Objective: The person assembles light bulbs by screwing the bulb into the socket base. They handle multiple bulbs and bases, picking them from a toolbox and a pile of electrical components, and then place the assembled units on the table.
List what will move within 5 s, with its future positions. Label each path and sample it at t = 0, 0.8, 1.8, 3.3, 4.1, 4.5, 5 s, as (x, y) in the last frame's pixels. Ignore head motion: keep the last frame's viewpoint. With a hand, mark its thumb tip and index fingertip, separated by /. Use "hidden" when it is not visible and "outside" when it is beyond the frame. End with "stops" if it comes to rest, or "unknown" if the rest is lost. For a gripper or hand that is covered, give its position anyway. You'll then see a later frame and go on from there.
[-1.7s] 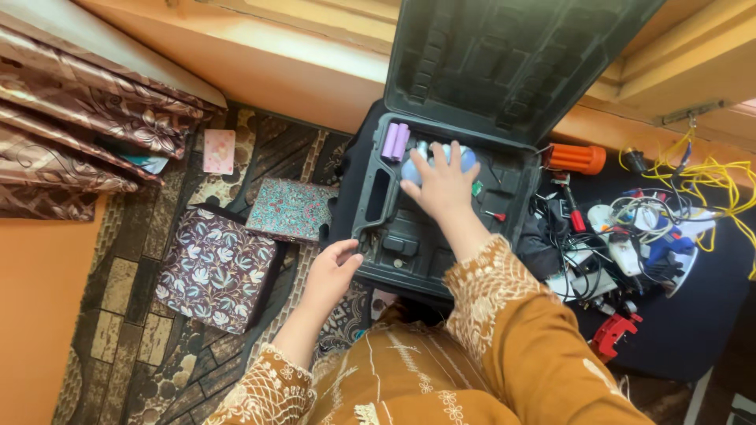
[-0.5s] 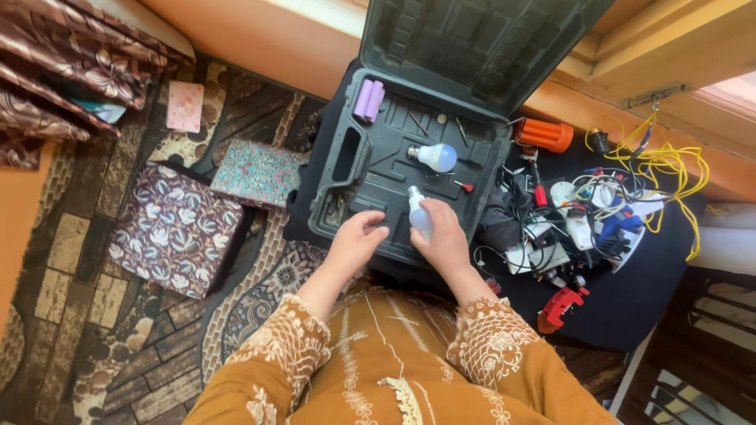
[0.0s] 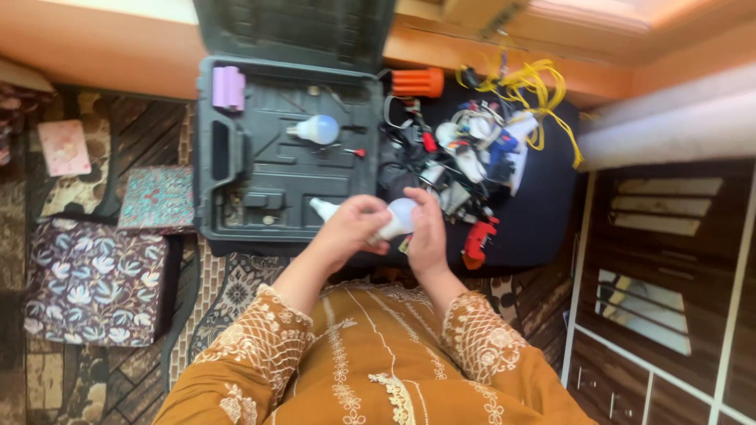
white LED bulb: (397, 218) (525, 230) (515, 219) (515, 206) (524, 194) stops
white bulb dome: hidden (337, 214) (337, 214) (337, 214) (337, 214) (342, 210) (349, 205)
left hand: (387, 212)/(384, 210) (521, 231)/(510, 222) (518, 244)/(504, 210) (490, 218)/(486, 199) (420, 209)/(415, 191) (345, 214)/(340, 198) (278, 210)/(276, 193)
right hand: (417, 211)/(405, 196) (533, 226)/(534, 216) (538, 205)/(519, 197) (520, 215)/(529, 203) (530, 203)/(540, 200) (513, 160)/(532, 149) (320, 220)/(323, 198)

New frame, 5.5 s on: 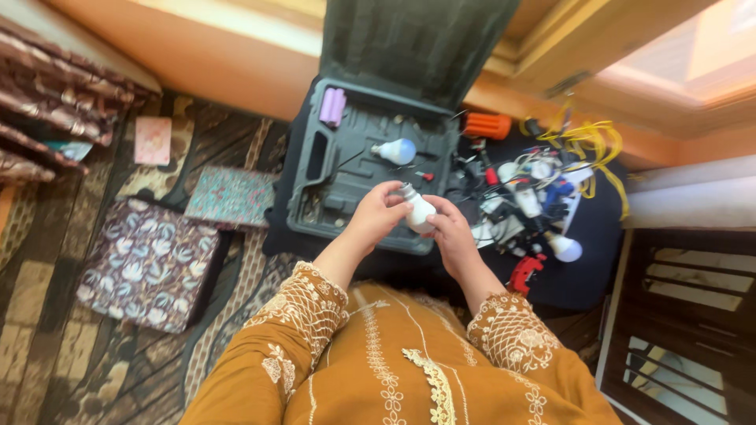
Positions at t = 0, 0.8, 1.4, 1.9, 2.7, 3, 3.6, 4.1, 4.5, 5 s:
white LED bulb body: (417, 208) (532, 199) (549, 198) (535, 219) (540, 213) (553, 204) (547, 205) (550, 201) (548, 223) (539, 212)
white bulb dome: (424, 220) (548, 199) (565, 200) (546, 221) (556, 212) (567, 205) (598, 214) (615, 224) (615, 248) (603, 251)
left hand: (411, 206)/(405, 188) (578, 242)/(572, 203) (574, 227)/(575, 208) (567, 266)/(566, 234) (564, 235)/(564, 218) (579, 235)/(570, 216) (594, 244)/(590, 214) (604, 244)/(589, 189) (590, 216)/(589, 230) (564, 201)/(572, 208)
right hand: (431, 216)/(422, 199) (576, 236)/(590, 194) (597, 227)/(605, 194) (567, 248)/(571, 225) (579, 226)/(578, 210) (583, 216)/(582, 210) (664, 214)/(625, 201) (670, 243)/(663, 215) (680, 259)/(658, 243) (671, 257)/(632, 255)

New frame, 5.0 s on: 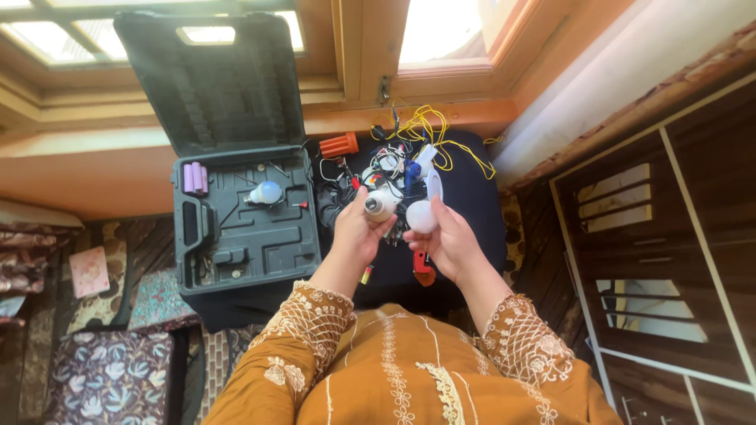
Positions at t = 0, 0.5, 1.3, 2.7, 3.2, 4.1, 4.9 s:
white LED bulb body: (379, 205) (374, 200) (349, 199) (335, 216) (338, 223) (332, 227) (382, 226)
white bulb dome: (422, 216) (410, 200) hidden (352, 207) (363, 214) (336, 222) (390, 223)
left hand: (361, 190)/(377, 193) (356, 189)/(366, 191) (338, 199)/(343, 191) (349, 228)/(332, 198) (354, 239)/(338, 204) (346, 238)/(331, 204) (388, 241)/(383, 212)
right hand: (440, 199)/(420, 210) (398, 208)/(403, 199) (366, 209)/(373, 201) (355, 228)/(347, 218) (381, 200)/(364, 196) (344, 236)/(337, 202) (394, 227)/(391, 214)

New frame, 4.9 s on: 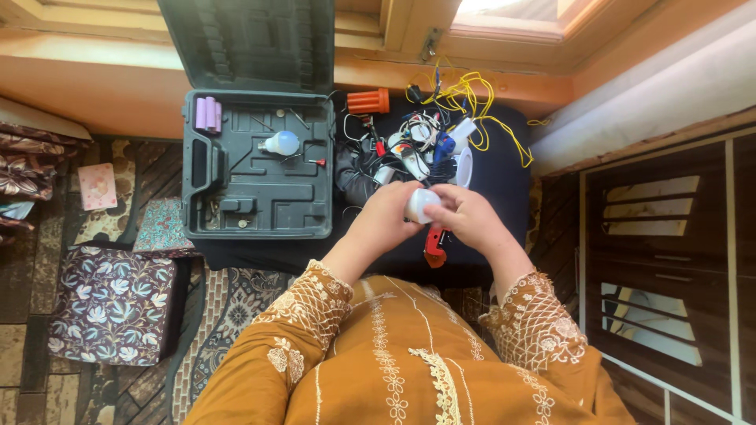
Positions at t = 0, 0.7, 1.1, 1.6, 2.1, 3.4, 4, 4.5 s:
white LED bulb body: (416, 207) (436, 198) (434, 201) (433, 203) (435, 198) (460, 196) (486, 195) (476, 202)
white bulb dome: (425, 205) (452, 192) (442, 196) (435, 199) (439, 194) (473, 191) (498, 198) (487, 203)
left hand: (421, 225)/(421, 193) (453, 219)/(444, 179) (447, 215)/(441, 181) (453, 221)/(443, 183) (440, 178)/(430, 177) (433, 215)/(431, 209) (430, 211)/(429, 211) (423, 216)/(423, 217)
right hand: (429, 210)/(426, 195) (461, 197)/(453, 166) (445, 208)/(447, 178) (437, 177)/(449, 193) (455, 160)/(437, 157) (489, 190)/(482, 186) (506, 195)/(499, 197) (499, 200)/(495, 206)

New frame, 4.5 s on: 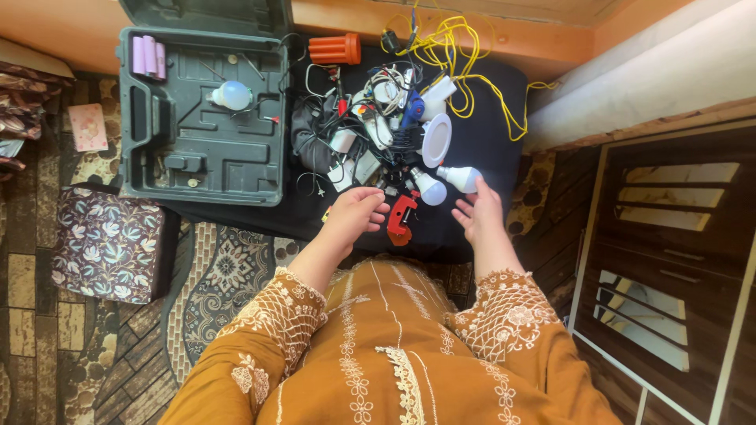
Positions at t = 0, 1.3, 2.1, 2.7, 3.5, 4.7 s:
worn white LED bulb body: (224, 96) (224, 96) (206, 94) (298, 168) (411, 170) (387, 181)
bluish translucent bulb dome: (239, 96) (239, 96) (224, 101) (312, 186) (425, 171) (460, 150)
left hand: (380, 195)/(383, 194) (201, 160)/(208, 147) (151, 182)/(173, 171) (255, 168)/(281, 141) (384, 210)/(386, 155) (416, 226)/(402, 173)
right hand: (480, 179)/(478, 184) (291, 96)/(296, 89) (197, 109)/(204, 82) (328, 163)/(284, 170) (440, 161)/(422, 150) (503, 144)/(452, 117)

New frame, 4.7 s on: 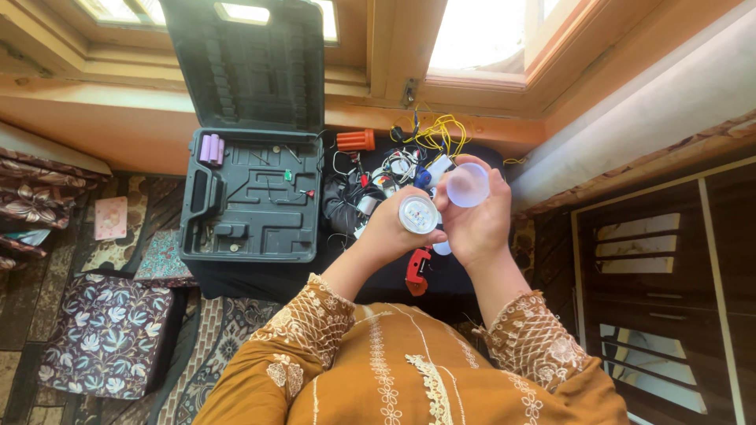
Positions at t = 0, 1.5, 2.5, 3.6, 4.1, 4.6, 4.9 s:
worn white LED bulb body: (417, 215) (384, 212) (381, 229) (386, 230) (417, 238) (426, 249) (416, 255)
bluish translucent bulb dome: (468, 185) (428, 209) (396, 225) (399, 225) (443, 234) (477, 246) (470, 263)
left hand: (444, 240)/(430, 205) (401, 236)/(387, 191) (397, 250)/(391, 205) (398, 249)/(394, 217) (427, 260)/(425, 225) (431, 268)/(420, 237) (418, 270)/(411, 241)
right hand: (497, 172)/(462, 162) (438, 212)/(435, 186) (405, 242)/(401, 210) (406, 231)/(398, 211) (447, 242)/(443, 220) (481, 251)/(482, 232) (467, 271)/(479, 259)

